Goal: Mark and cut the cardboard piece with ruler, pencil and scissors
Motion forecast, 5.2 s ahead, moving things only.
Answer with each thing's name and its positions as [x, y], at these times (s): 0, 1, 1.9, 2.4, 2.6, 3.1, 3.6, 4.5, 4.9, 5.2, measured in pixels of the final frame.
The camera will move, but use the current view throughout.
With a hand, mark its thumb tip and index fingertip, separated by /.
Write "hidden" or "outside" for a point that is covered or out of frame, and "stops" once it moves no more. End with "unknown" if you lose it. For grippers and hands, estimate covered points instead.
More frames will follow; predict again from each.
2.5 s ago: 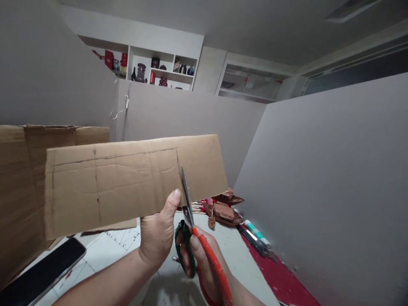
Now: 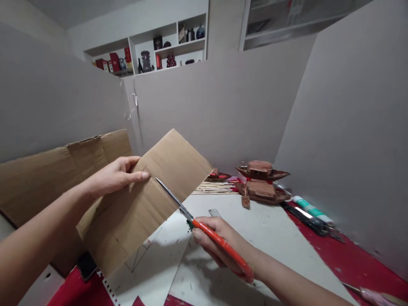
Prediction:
marked cardboard piece with printed back: [137, 204] [139, 215] [135, 229] [136, 226] [134, 227] [135, 231] [132, 234] [176, 178] [173, 178] [164, 168]
scissors with orange and green handles: [193, 223] [194, 227] [193, 232] [195, 233] [194, 231] [196, 235] [197, 231] [212, 215] [213, 212] [212, 203]
left hand: [153, 174]/[155, 171] [156, 183]/[160, 177] [158, 190]/[163, 182] [157, 190]/[159, 185] [158, 192]/[160, 185] [159, 193]/[161, 187] [160, 194]/[163, 186] [182, 224]/[185, 217] [192, 187]/[199, 190] [176, 181]/[175, 174]
right hand: [187, 231]/[205, 245] [190, 236]/[198, 252] [187, 242]/[200, 255] [187, 240]/[202, 258] [187, 239]/[201, 256] [187, 241]/[201, 257] [191, 236]/[196, 251] [206, 204]/[201, 221] [203, 207]/[202, 221] [198, 204]/[205, 210]

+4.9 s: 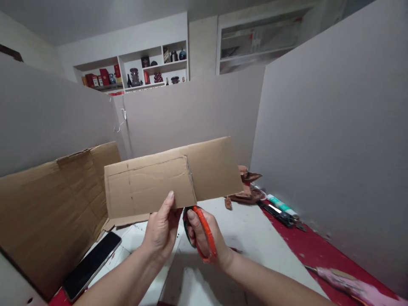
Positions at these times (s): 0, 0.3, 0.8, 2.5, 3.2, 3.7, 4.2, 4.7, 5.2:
marked cardboard piece with printed back: [159, 185] [151, 177] [115, 157] [105, 150] [106, 165] [110, 173] [105, 174] [103, 168] [106, 167]
scissors with orange and green handles: [196, 214] [195, 206] [179, 218] [186, 213] [188, 217] [191, 224] [190, 231] [188, 238] [187, 237]
left hand: [175, 192]/[182, 195] [161, 188]/[160, 182] [125, 168]/[126, 170] [124, 178]/[118, 177] [113, 182]/[105, 180] [107, 189]/[105, 187] [105, 191]/[100, 191] [101, 186]/[95, 182] [107, 187]/[103, 179]
right hand: [186, 210]/[187, 223] [183, 208]/[190, 213] [177, 214]/[171, 238] [187, 206]/[177, 242] [192, 218]/[178, 239] [195, 224]/[179, 249] [194, 237]/[185, 257] [187, 246]/[193, 266] [188, 242]/[177, 263]

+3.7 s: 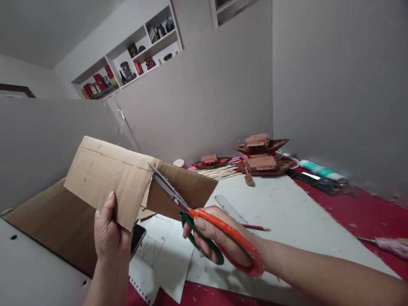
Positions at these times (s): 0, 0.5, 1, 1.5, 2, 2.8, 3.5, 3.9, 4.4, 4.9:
marked cardboard piece with printed back: [112, 178] [106, 181] [101, 176] [101, 175] [109, 177] [112, 180] [113, 184] [121, 190] [123, 190] [128, 194]
scissors with orange and green handles: [192, 213] [192, 221] [190, 228] [190, 227] [191, 228] [189, 221] [187, 228] [189, 224] stops
left hand: [113, 193]/[110, 191] [109, 195]/[106, 197] [101, 193]/[99, 190] [104, 193]/[104, 186] [107, 194]/[105, 187] [116, 197]/[114, 191] [111, 196]/[112, 190] [126, 202]/[120, 187] [128, 202]/[122, 188] [122, 197]/[120, 188]
right hand: [191, 215]/[186, 238] [190, 228]/[193, 245] [184, 238]/[201, 253] [187, 233]/[187, 251] [186, 237]/[201, 256] [186, 227]/[191, 250] [179, 234]/[202, 256] [183, 228]/[193, 252] [183, 229]/[204, 252] [185, 229]/[199, 250]

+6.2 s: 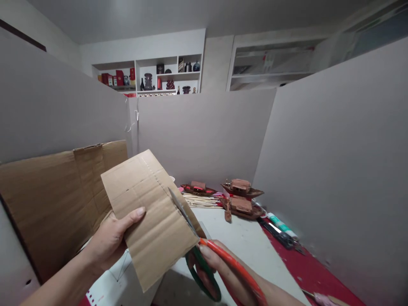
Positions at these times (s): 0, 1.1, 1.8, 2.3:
marked cardboard piece with printed back: [152, 217] [150, 228] [153, 231] [155, 232]
scissors with orange and green handles: [201, 244] [201, 252] [206, 253] [207, 256]
right hand: [198, 244]/[197, 276] [196, 261]/[197, 280] [194, 264]/[206, 281] [199, 263]/[201, 285]

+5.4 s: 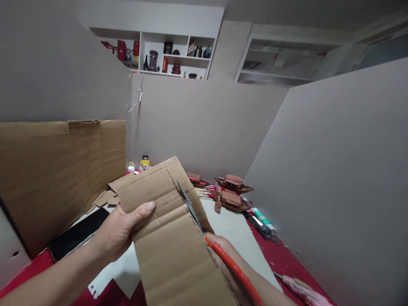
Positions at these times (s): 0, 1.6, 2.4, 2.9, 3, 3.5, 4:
marked cardboard piece with printed back: [166, 242] [171, 241] [169, 242] [171, 248] [171, 248] [172, 251] [154, 202]
scissors with orange and green handles: [208, 241] [203, 237] [201, 240] [203, 242] [203, 241] [194, 230] [207, 222]
L-shaped cardboard offcut: hidden hidden hidden hidden hidden [195, 215] [204, 233]
left hand: [156, 201]/[157, 191] [151, 200]/[160, 194] [166, 193]/[153, 205] [169, 197]/[155, 209] [171, 198]/[157, 210] [169, 199]/[163, 212] [131, 183]/[129, 184]
right hand: [194, 245]/[189, 260] [190, 242]/[180, 255] [187, 253]/[186, 262] [189, 261]/[184, 256] [189, 258]/[184, 256] [188, 240]/[195, 255] [198, 217]/[202, 226]

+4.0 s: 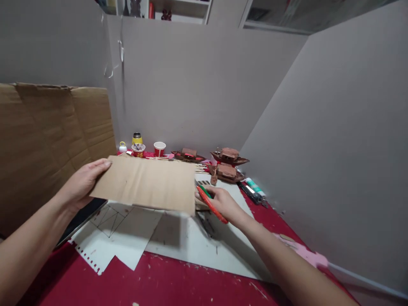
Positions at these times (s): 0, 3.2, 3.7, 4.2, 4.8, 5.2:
marked cardboard piece with printed back: [148, 184] [43, 231] [92, 205] [134, 196] stops
scissors with orange and green handles: [205, 197] [192, 262] stops
L-shaped cardboard offcut: [201, 207] [129, 169] [131, 183] stops
left hand: [118, 165]/[117, 167] [100, 171]/[107, 168] [103, 175]/[109, 172] unknown
right hand: [195, 193]/[199, 201] [141, 164]/[140, 163] [139, 211]/[133, 205] [153, 217]/[157, 228] [167, 211]/[157, 201] [173, 208]/[163, 187]

